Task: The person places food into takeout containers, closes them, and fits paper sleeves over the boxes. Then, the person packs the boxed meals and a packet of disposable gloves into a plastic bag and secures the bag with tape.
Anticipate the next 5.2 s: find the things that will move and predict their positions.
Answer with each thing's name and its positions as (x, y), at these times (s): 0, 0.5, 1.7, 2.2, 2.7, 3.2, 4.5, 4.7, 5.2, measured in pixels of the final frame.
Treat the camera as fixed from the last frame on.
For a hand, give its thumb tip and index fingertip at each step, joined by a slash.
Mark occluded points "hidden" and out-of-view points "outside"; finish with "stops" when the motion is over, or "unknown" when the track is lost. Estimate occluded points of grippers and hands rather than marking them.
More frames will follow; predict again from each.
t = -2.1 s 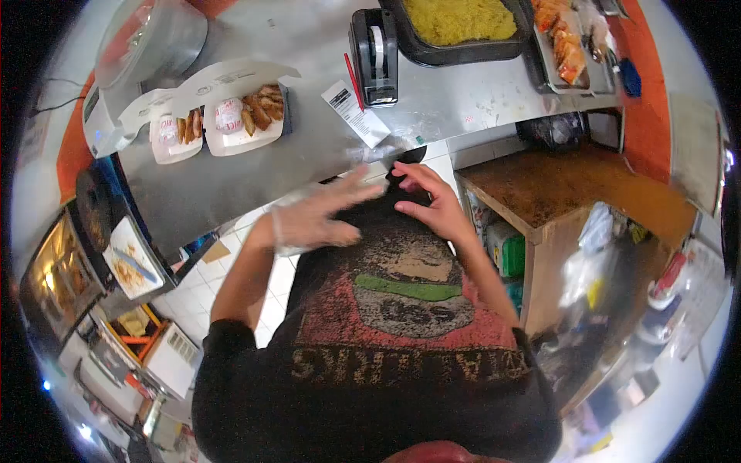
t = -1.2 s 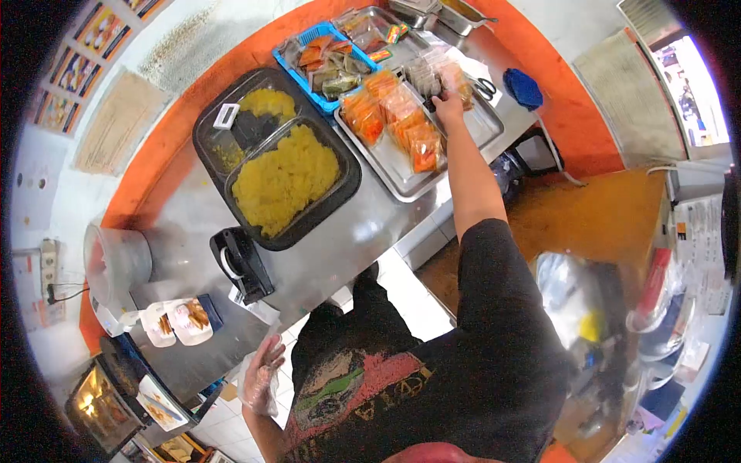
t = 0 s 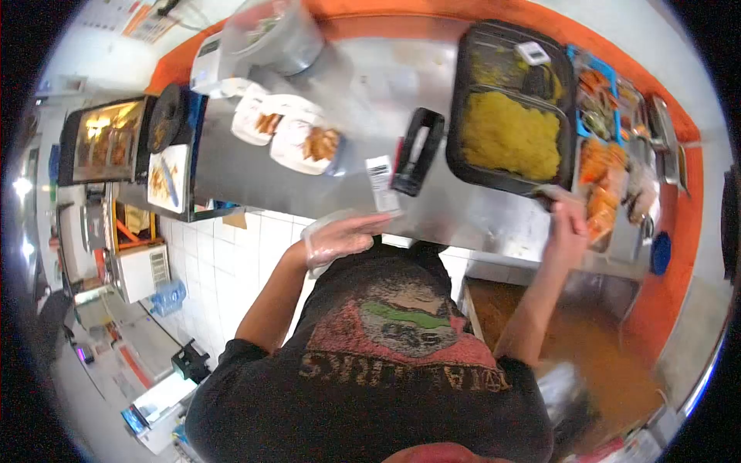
clear disposable glove: (338, 237) (219, 213) (279, 123) (376, 71) (392, 78) stops
dark sauce packet: (548, 197) (302, 144) (246, 135) (246, 135) (246, 135) (246, 135) (246, 135) (248, 134) (264, 121)
small bag of greens: hidden hidden hidden hidden hidden (258, 33) (311, 151) stops
small bag of greens: hidden hidden hidden hidden hidden (240, 36) (259, 110) stops
left hand: (368, 244)/(388, 217) (219, 205)/(236, 197) (194, 164)/(214, 150) (256, 23)/(261, 17) (275, 19)/(274, 13) (218, 51)/(209, 45) (230, 116)/(222, 107) (241, 140)/(234, 129) (240, 118)/(238, 109)
right hand: (556, 205)/(559, 198) (282, 144)/(288, 139) (284, 80)/(283, 83) (350, 66)/(370, 52) (372, 158)/(382, 151) (245, 92)/(254, 78) (339, 173)/(346, 168) (362, 192)/(366, 186) (444, 213)/(450, 213)

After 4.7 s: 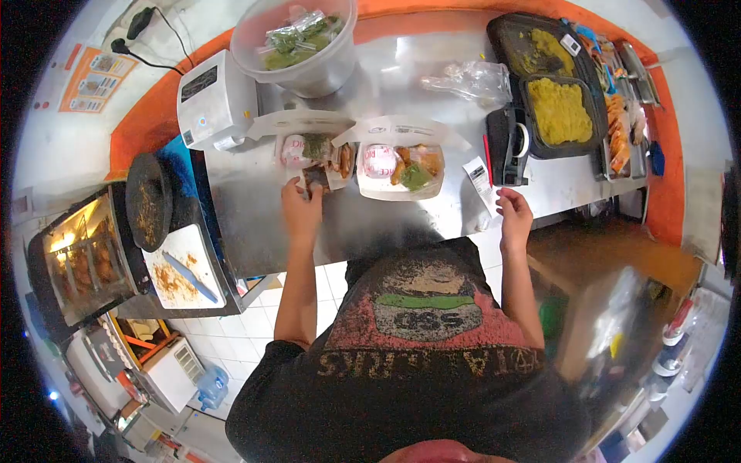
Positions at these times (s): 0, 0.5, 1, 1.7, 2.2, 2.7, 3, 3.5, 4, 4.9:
black mesh food cover: (544, 84) (544, 84) (544, 84) (572, 0) (576, 18) stops
dark measuring scoop: hidden hidden hidden hidden (576, 49) (576, 58) (573, 59) (567, 64) (573, 64) (572, 69)
dark sauce packet: (315, 178) (330, 158) stops
left hand: (315, 189)/(294, 178) (310, 161)/(298, 150) (507, 177)/(499, 159) (645, 24)/(645, 35) (638, 31)/(641, 48) (639, 31)/(641, 47) (638, 31)/(640, 45) (635, 31)/(640, 44) (635, 32)/(639, 46) (640, 33)/(643, 50)
right hand: (503, 199)/(501, 192) (549, 192)/(551, 190) (563, 157)/(567, 159) (560, 65)/(554, 61) (581, 57)/(580, 55) (584, 69)/(581, 66) (582, 73)/(581, 73) (577, 69)/(581, 68) (585, 69)/(584, 70) (581, 70)/(578, 71)

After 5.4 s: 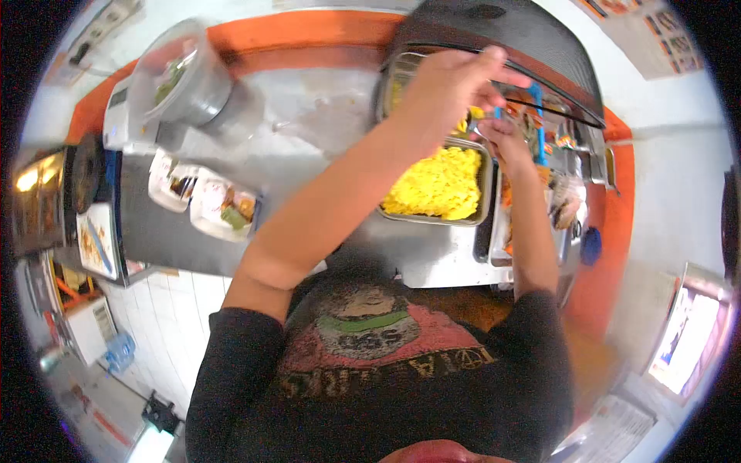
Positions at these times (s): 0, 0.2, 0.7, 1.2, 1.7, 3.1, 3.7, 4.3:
black mesh food cover: (500, 52) (481, 48) (481, 39) (496, 36) (507, 46) (503, 47) (504, 42) (496, 34)
dark measuring scoop: (475, 125) (401, 142) (230, 203) (256, 155) (482, 111) (473, 115) (459, 125) hidden
left hand: (499, 50)/(516, 88) (497, 43)/(516, 71) stops
right hand: (481, 125)/(476, 126) (413, 161)/(411, 154) (237, 214)/(236, 206) (279, 179)/(278, 169) (483, 123)/(487, 124) (482, 127)/(488, 128) (470, 130)/(476, 132) (463, 135)/(465, 144)

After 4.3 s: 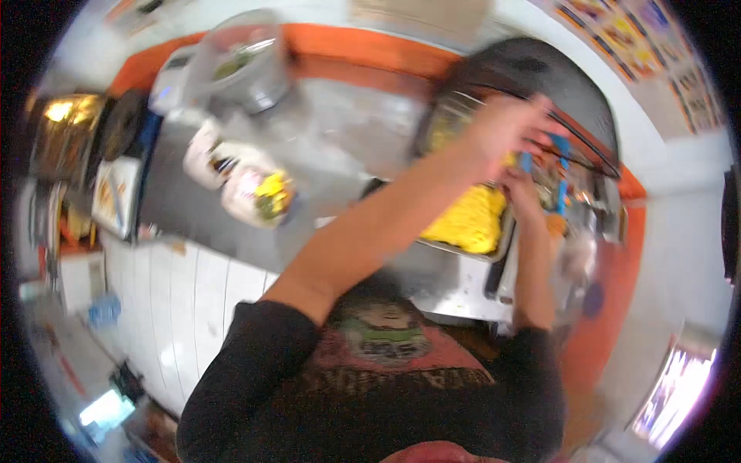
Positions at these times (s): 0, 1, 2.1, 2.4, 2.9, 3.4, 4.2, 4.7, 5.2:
orange Mang Katsu takeout box: (257, 191) (257, 191) (257, 191) (257, 191) (273, 200) (279, 209) (272, 219) stops
black mesh food cover: (538, 87) (514, 110) (461, 183) stops
left hand: (546, 97)/(552, 118) (526, 134)/(534, 156) (403, 272)/(411, 272) (239, 176)/(239, 163) (221, 207)/(220, 200) (238, 216)/(235, 211) (235, 229)/(232, 210) (240, 242)/(238, 215) (240, 244)/(240, 229)
right hand: (497, 173)/(497, 181) (238, 187)/(240, 179) (472, 282)/(483, 274) (386, 248)/(398, 226) (303, 205)/(306, 197) (297, 224)/(302, 224) (282, 240)/(291, 217) (281, 251)/(289, 221) (282, 253)/(282, 229)

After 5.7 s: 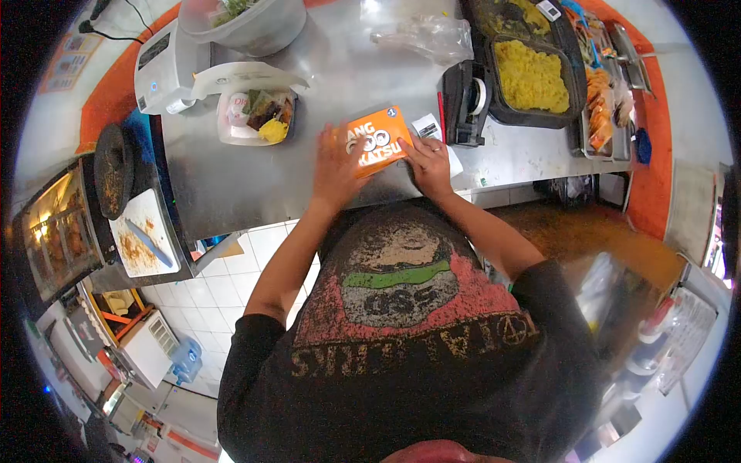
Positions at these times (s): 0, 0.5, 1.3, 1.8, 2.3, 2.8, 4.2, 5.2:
orange Mang Katsu takeout box: (370, 141) (378, 136) (376, 131) (386, 122) (365, 134) (376, 112) stops
orange Mang Katsu takeout box: (256, 112) (256, 112) (256, 112) (256, 112) (256, 112) (258, 112) (283, 152) (294, 166)
left hand: (371, 171)/(368, 137) (377, 166)/(382, 128) (379, 160)/(382, 120) (388, 160)/(370, 112) (366, 160)/(330, 121) (238, 113)/(209, 105) (252, 181)/(243, 174) (282, 213)/(270, 195)
right hand: (407, 160)/(400, 143) (483, 118)/(494, 119) (470, 141)/(471, 148) (431, 145)/(434, 139) (377, 148)/(400, 139) (339, 86)/(354, 60) (317, 147)/(310, 133) (329, 176)/(303, 164)

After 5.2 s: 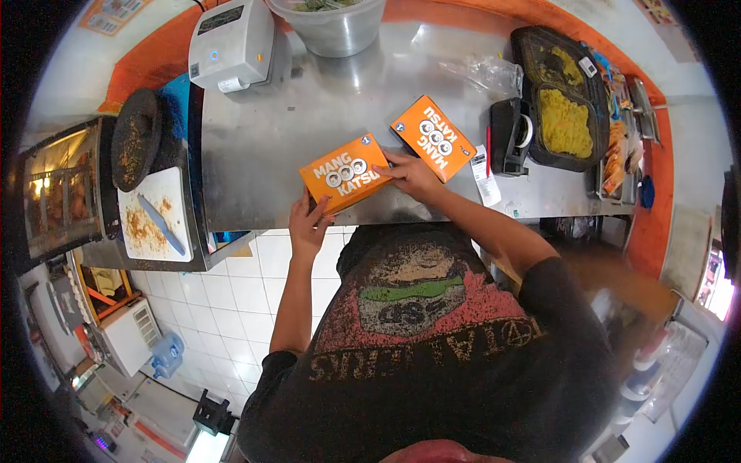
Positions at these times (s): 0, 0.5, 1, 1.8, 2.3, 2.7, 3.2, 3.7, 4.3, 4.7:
orange Mang Katsu takeout box: (433, 137) (433, 137) (433, 137) (433, 137) (433, 137) (433, 137) (433, 137) (433, 137) (432, 145) (415, 185)
orange Mang Katsu takeout box: (345, 172) (345, 173) (345, 173) (348, 165) (349, 161) (347, 160) (394, 152) (407, 152) (431, 133) (386, 187)
left hand: (332, 216)/(326, 195) (332, 213)/(325, 196) (334, 213)/(324, 196) (359, 194)/(350, 152) (363, 188)/(357, 150) (365, 185)/(355, 147) (425, 183)/(402, 139) (434, 179)/(403, 137) (456, 163)/(435, 142) (400, 208)/(394, 189)
right hand: (390, 186)/(370, 170) (388, 184)/(379, 166) (388, 186)/(379, 171) (475, 162)/(475, 155) (538, 166)/(538, 163) (516, 186)/(517, 187) (428, 167)/(442, 159) (434, 162)/(457, 134) (460, 133)/(446, 128) (441, 203)/(445, 168)

